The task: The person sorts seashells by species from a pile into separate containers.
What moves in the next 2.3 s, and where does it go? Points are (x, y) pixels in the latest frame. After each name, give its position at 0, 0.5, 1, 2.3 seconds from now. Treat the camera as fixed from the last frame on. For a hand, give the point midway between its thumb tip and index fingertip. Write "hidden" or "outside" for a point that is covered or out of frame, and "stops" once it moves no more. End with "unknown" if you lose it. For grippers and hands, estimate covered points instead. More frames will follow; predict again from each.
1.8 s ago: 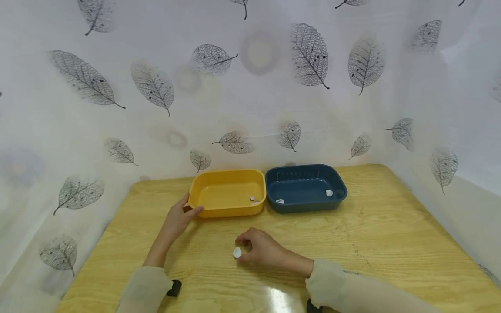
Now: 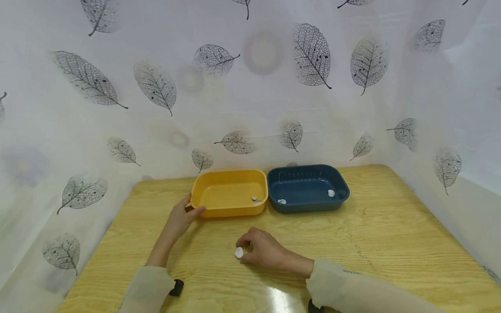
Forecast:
small white seashell: (239, 253) (239, 251) (254, 224) (305, 198)
right hand: (238, 256) (238, 254) (253, 227) unknown

